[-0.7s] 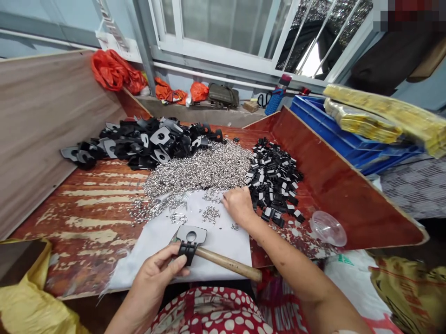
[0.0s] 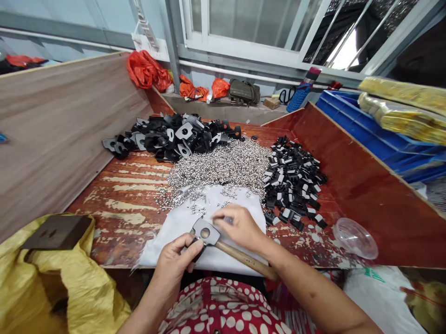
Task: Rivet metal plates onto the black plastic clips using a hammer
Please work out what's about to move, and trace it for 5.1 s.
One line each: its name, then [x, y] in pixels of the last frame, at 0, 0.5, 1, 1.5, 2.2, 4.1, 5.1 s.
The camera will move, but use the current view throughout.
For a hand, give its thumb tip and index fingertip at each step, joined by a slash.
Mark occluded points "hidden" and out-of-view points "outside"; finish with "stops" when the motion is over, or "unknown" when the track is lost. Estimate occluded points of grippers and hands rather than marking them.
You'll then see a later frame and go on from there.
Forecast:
wooden-handled hammer: [233, 252] [233, 252] [233, 252] [233, 252] [233, 252] [223, 245] [225, 256]
large black clip plate with round hole: [204, 234] [184, 233] [189, 232] [195, 237] [189, 253] hidden hidden
small black plastic clip: [197, 241] [177, 246] [183, 247] [187, 250] [181, 270] hidden hidden
left hand: [203, 241]/[194, 258] [179, 240]/[178, 246] [183, 231]/[188, 237] [187, 235]/[191, 234] [184, 248]/[184, 255] unknown
right hand: [213, 220]/[209, 221] [211, 199]/[209, 201] [199, 235]/[192, 241] [197, 246]/[187, 249] [189, 263]/[185, 271] [231, 255]/[222, 248] [227, 141]/[227, 142]

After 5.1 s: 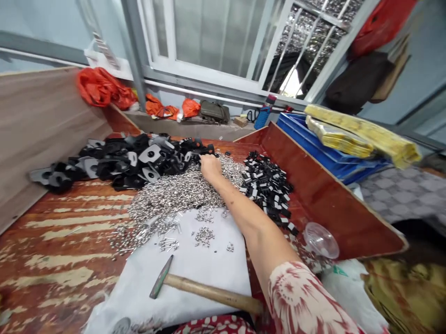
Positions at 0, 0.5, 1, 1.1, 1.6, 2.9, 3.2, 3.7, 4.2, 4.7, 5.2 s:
large black clip plate with round hole: hidden hidden [196, 290] [194, 292] [206, 282] [170, 286] [173, 281] [161, 288] [150, 291] [160, 287] [152, 290]
small black plastic clip: hidden hidden hidden [280, 215] [205, 289] [167, 294] [170, 296] [153, 306] [140, 310] [146, 310] [138, 320]
right hand: [200, 161]/[201, 162] [242, 248]/[231, 246] [277, 213]/[274, 209] [280, 216]/[274, 210] [214, 276]/[201, 278] [189, 251]/[179, 243] [185, 301]/[168, 276] [179, 215]/[175, 217] [196, 221]/[188, 221] [176, 292]/[153, 308] [147, 326]/outside

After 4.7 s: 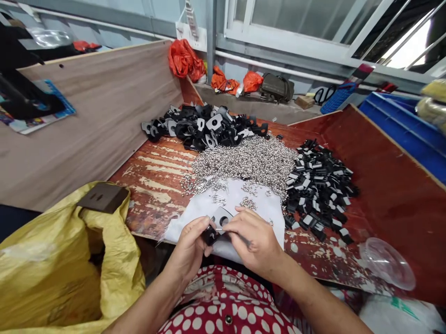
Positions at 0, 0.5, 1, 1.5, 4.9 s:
wooden-handled hammer: [260, 254] [260, 254] [260, 254] [246, 245] [257, 254]
large black clip plate with round hole: [220, 224] [215, 223] [198, 243] [204, 255] hidden
small black plastic clip: [210, 234] [206, 237] [195, 245] hidden hidden
left hand: [211, 218]/[213, 227] [212, 222]/[210, 231] [203, 248]/[194, 233] [202, 249]/[209, 248] unknown
right hand: [234, 231]/[219, 233] [215, 242]/[205, 248] [209, 244]/[205, 247] [257, 255]/[252, 244] [276, 203]/[273, 200]

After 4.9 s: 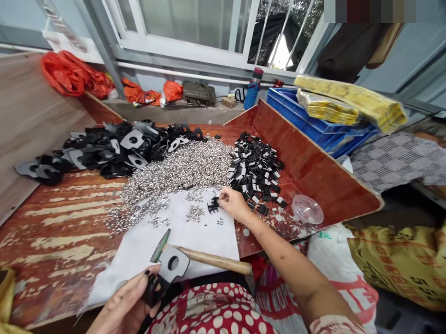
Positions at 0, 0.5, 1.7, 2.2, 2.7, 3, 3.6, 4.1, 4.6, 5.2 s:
large black clip plate with round hole: hidden [170, 237] [173, 255] [172, 264] [168, 260] [163, 251] [145, 255] [147, 255] [136, 263] [132, 262]
small black plastic clip: [216, 200] [218, 207] [171, 255] [168, 271] [165, 268] [153, 268] [153, 261] [138, 275] [123, 281] [122, 280]
right hand: [221, 200]/[217, 198] [222, 208]/[214, 208] [182, 244]/[170, 248] [180, 269]/[165, 272] [192, 226]/[190, 231] [174, 271]/[151, 268] [166, 263]/[145, 262] [165, 274]/[139, 274] [172, 209]/[166, 211] [180, 207]/[179, 210]

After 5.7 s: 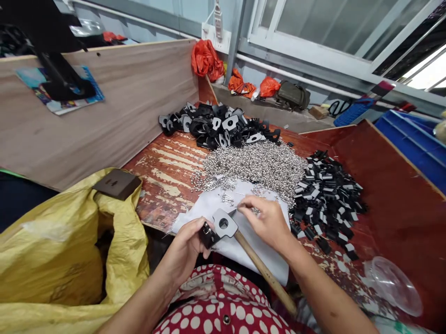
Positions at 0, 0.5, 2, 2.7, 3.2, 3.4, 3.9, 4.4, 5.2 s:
wooden-handled hammer: [256, 260] hidden [264, 261] [248, 250] [254, 248] stops
large black clip plate with round hole: [220, 226] [227, 226] [210, 251] [198, 244] hidden hidden hidden hidden hidden
large black clip plate with round hole: hidden hidden hidden hidden [259, 136] [256, 137] [241, 222] [262, 230] [263, 232]
small black plastic clip: [208, 235] [219, 239] hidden hidden hidden hidden hidden hidden hidden
small black plastic clip: [274, 207] [274, 207] [274, 207] [274, 207] [274, 207] [274, 207] [274, 207] [280, 210] [252, 235]
left hand: [208, 220]/[214, 230] [218, 225]/[223, 231] [207, 244]/[214, 252] [190, 244]/[196, 242] unknown
right hand: [242, 206]/[237, 208] [225, 234]/[218, 239] [270, 275]/[261, 252] [252, 261]/[244, 243] [265, 150]/[258, 148] [254, 138]/[253, 135] [255, 221]/[246, 221] [286, 212]/[275, 206] [267, 229]/[258, 221]

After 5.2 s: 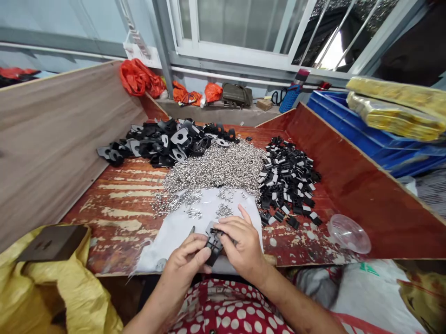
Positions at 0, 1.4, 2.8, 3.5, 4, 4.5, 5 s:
large black clip plate with round hole: [215, 238] [198, 240] [186, 241] [189, 245] [183, 240] [176, 245] [161, 246]
small black plastic clip: [214, 243] [197, 251] [183, 251] [190, 257] [181, 252] [174, 255] [160, 257]
left hand: [212, 246]/[214, 251] [194, 249]/[198, 257] [184, 250]/[180, 255] [191, 248]/[188, 267] [185, 248]/[185, 262] [174, 250]/[169, 266] [148, 247]/[162, 252]
right hand: [224, 232]/[212, 228] [217, 230]/[206, 228] [236, 200]/[228, 198] [200, 245]/[197, 253] [193, 261]/[173, 264] [195, 208]/[191, 212] [213, 198]/[208, 201]

